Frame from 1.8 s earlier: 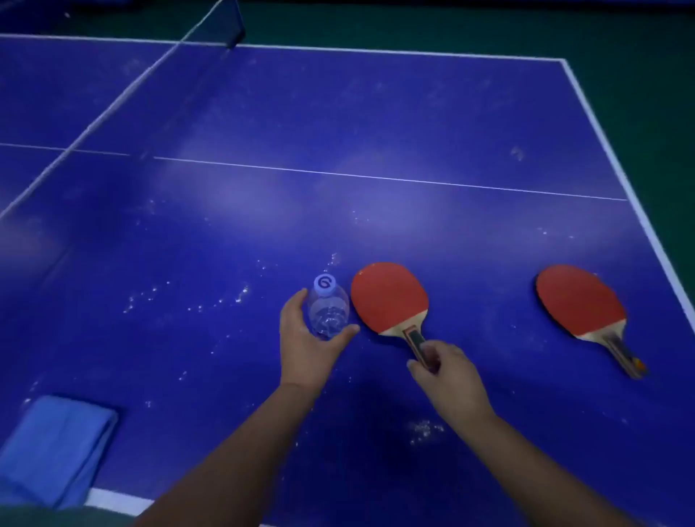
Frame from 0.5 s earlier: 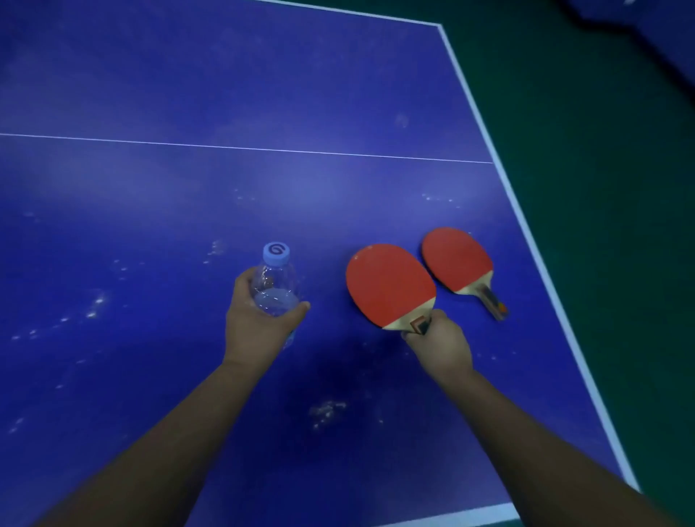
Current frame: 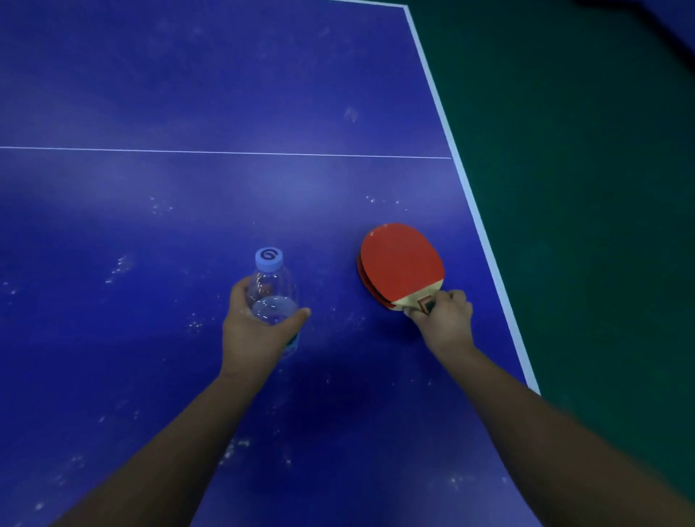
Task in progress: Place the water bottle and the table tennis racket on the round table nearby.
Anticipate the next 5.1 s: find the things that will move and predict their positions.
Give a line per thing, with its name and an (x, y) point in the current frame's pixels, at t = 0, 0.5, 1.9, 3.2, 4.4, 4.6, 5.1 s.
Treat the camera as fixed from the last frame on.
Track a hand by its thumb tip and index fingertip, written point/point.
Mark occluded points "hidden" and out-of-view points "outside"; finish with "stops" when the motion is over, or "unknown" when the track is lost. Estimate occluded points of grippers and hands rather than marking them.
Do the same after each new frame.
clear water bottle with blue cap: (273, 299) (298, 299) (444, 495) outside outside outside outside
red table tennis racket: (405, 271) (403, 271) (588, 499) outside outside outside outside
red table tennis racket: (395, 279) (398, 278) (583, 521) outside outside outside outside
left hand: (306, 312)/(266, 280) (330, 309)/(288, 281) outside/(438, 457) outside outside outside outside
right hand: (407, 308)/(429, 309) (410, 319)/(431, 310) outside outside outside outside outside

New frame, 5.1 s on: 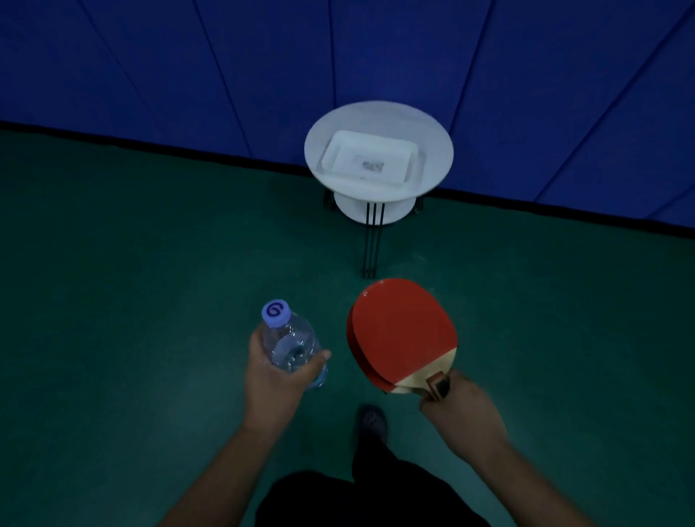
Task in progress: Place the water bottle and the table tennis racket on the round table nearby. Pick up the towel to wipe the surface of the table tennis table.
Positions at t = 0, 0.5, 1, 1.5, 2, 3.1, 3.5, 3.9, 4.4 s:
clear water bottle with blue cap: (291, 344) (321, 178) (343, 89) (358, 90) (356, 96) (358, 100) (358, 100) (358, 100) hidden
red table tennis racket: (408, 338) (403, 183) (405, 109) (397, 106) (387, 108) (388, 109) (388, 110) (388, 110) hidden
red table tennis racket: (399, 344) (396, 198) (400, 124) (395, 117) (385, 118) (387, 119) (387, 121) (387, 121) hidden
left hand: (323, 357)/(289, 327) (343, 179)/(319, 166) (360, 90)/(344, 76) (373, 89)/(355, 82) (369, 93)/(351, 87) (372, 97)/(342, 93) (357, 110)/(334, 117) (354, 179)/(332, 201) (496, 407)/(481, 442)
right hand: (429, 399)/(438, 395) (417, 222)/(424, 218) (417, 135)/(422, 133) (409, 121)/(413, 119) (399, 121)/(404, 120) (397, 123)/(403, 119) (381, 112)/(380, 109) (364, 162)/(347, 160) (452, 355)/(420, 366)

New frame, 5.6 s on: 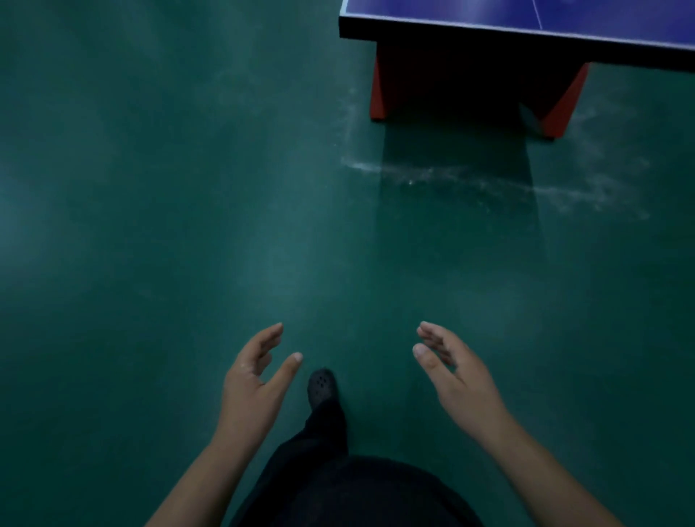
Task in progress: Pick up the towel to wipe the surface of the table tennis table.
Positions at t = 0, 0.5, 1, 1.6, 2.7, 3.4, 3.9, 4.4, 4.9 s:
left hand: (302, 356)/(287, 329) (300, 114)/(296, 101) outside outside outside outside outside outside outside
right hand: (419, 349)/(418, 324) (365, 114)/(373, 112) outside outside outside outside outside outside outside

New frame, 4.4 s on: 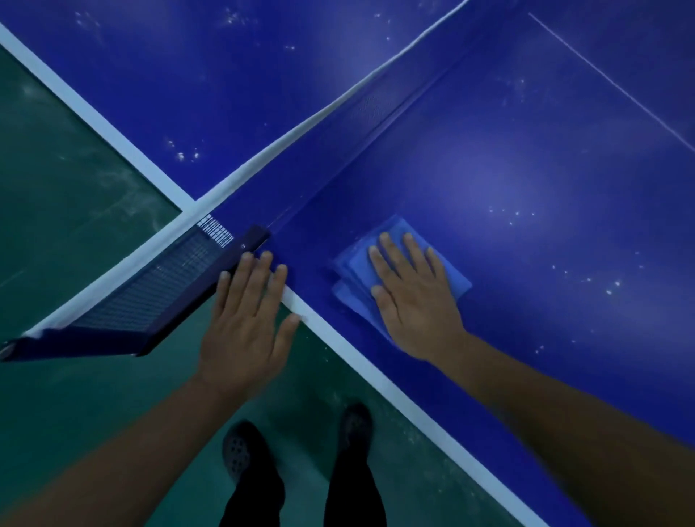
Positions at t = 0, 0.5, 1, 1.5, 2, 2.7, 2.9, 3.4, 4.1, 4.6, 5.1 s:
folded blue towel: (401, 279) (360, 277) (356, 287) (363, 237) (486, 251) (465, 340) (602, 347) (608, 399) (474, 390) (505, 323) (577, 290)
left hand: (296, 308)/(276, 265) (272, 308)/(249, 266) (255, 319)/(233, 275) (250, 319)/(229, 275) (311, 300)/(298, 258) (380, 292)/(374, 255) stops
right hand: (378, 285)/(376, 252) (339, 295)/(329, 256) (340, 301)/(325, 264) (336, 243)/(333, 209) (461, 228)/(472, 205) (428, 345)/(430, 308) (575, 317)/(590, 299) (588, 365)/(610, 347) (434, 390)/(441, 352) (466, 321)/(470, 289) (550, 276)/(559, 252)

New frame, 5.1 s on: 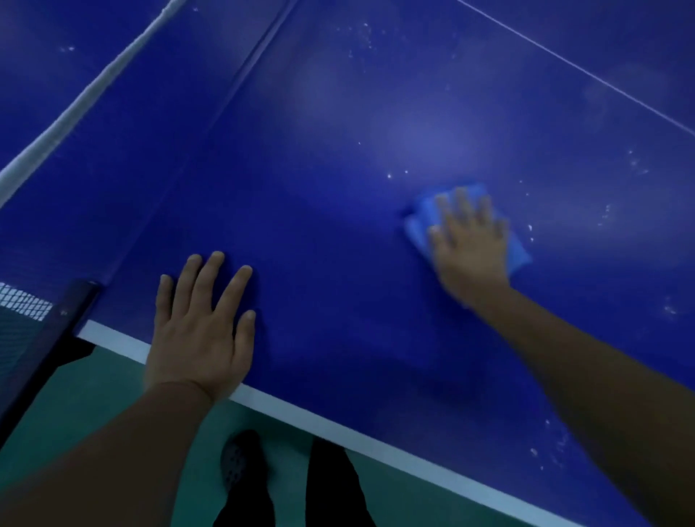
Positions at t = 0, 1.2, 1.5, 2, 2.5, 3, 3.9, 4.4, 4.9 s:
folded blue towel: (465, 237) (443, 159) (286, 170) (340, 130) (349, 153) (362, 142) (362, 23) (485, 62) (515, 84)
left hand: (247, 309)/(238, 268) (244, 310)/(239, 268) (247, 310)/(241, 271) (247, 310)/(241, 269) (248, 310)/(243, 269) (266, 180)/(256, 147) (286, 136)/(278, 115) (286, 150)/(283, 124) (299, 90)/(296, 77)
right hand: (437, 230)/(444, 201) (412, 153)/(421, 129) (252, 191)/(242, 160) (306, 135)/(305, 107) (315, 159)/(313, 131) (327, 143)/(330, 118) (329, 8)/outside (464, 33)/(481, 27) (495, 58)/(511, 52)

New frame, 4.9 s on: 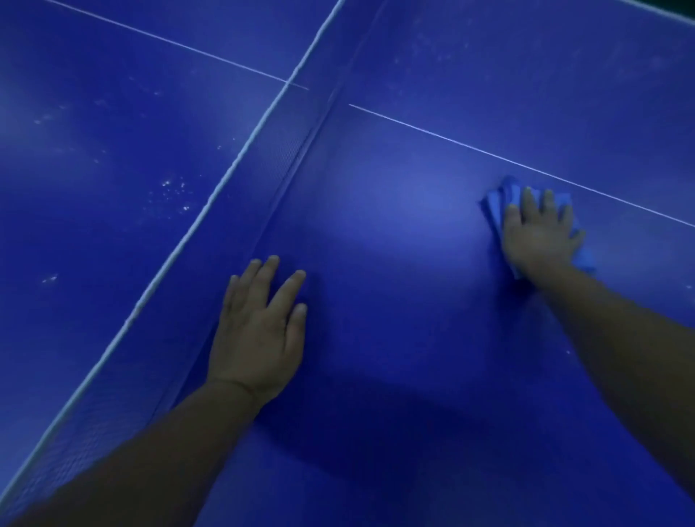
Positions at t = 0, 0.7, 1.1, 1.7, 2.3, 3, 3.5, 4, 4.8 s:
folded blue towel: (538, 229) (385, 137) (374, 140) (398, 161) (508, 195) (576, 216) (551, 236) (562, 248) (565, 522)
left hand: (297, 303)/(294, 272) (308, 296)/(304, 271) (307, 297)/(303, 269) (307, 304)/(302, 272) (310, 301)/(304, 267) (311, 300)/(302, 268) (313, 299)/(302, 266) (316, 299)/(302, 264) outside/(358, 459)
right hand: (511, 208)/(526, 194) (353, 130)/(360, 112) (343, 131)/(349, 113) (374, 154)/(379, 133) (484, 185)/(491, 164) (550, 196)/(561, 181) (517, 234)/(519, 212) (530, 246)/(528, 219) outside/(501, 487)

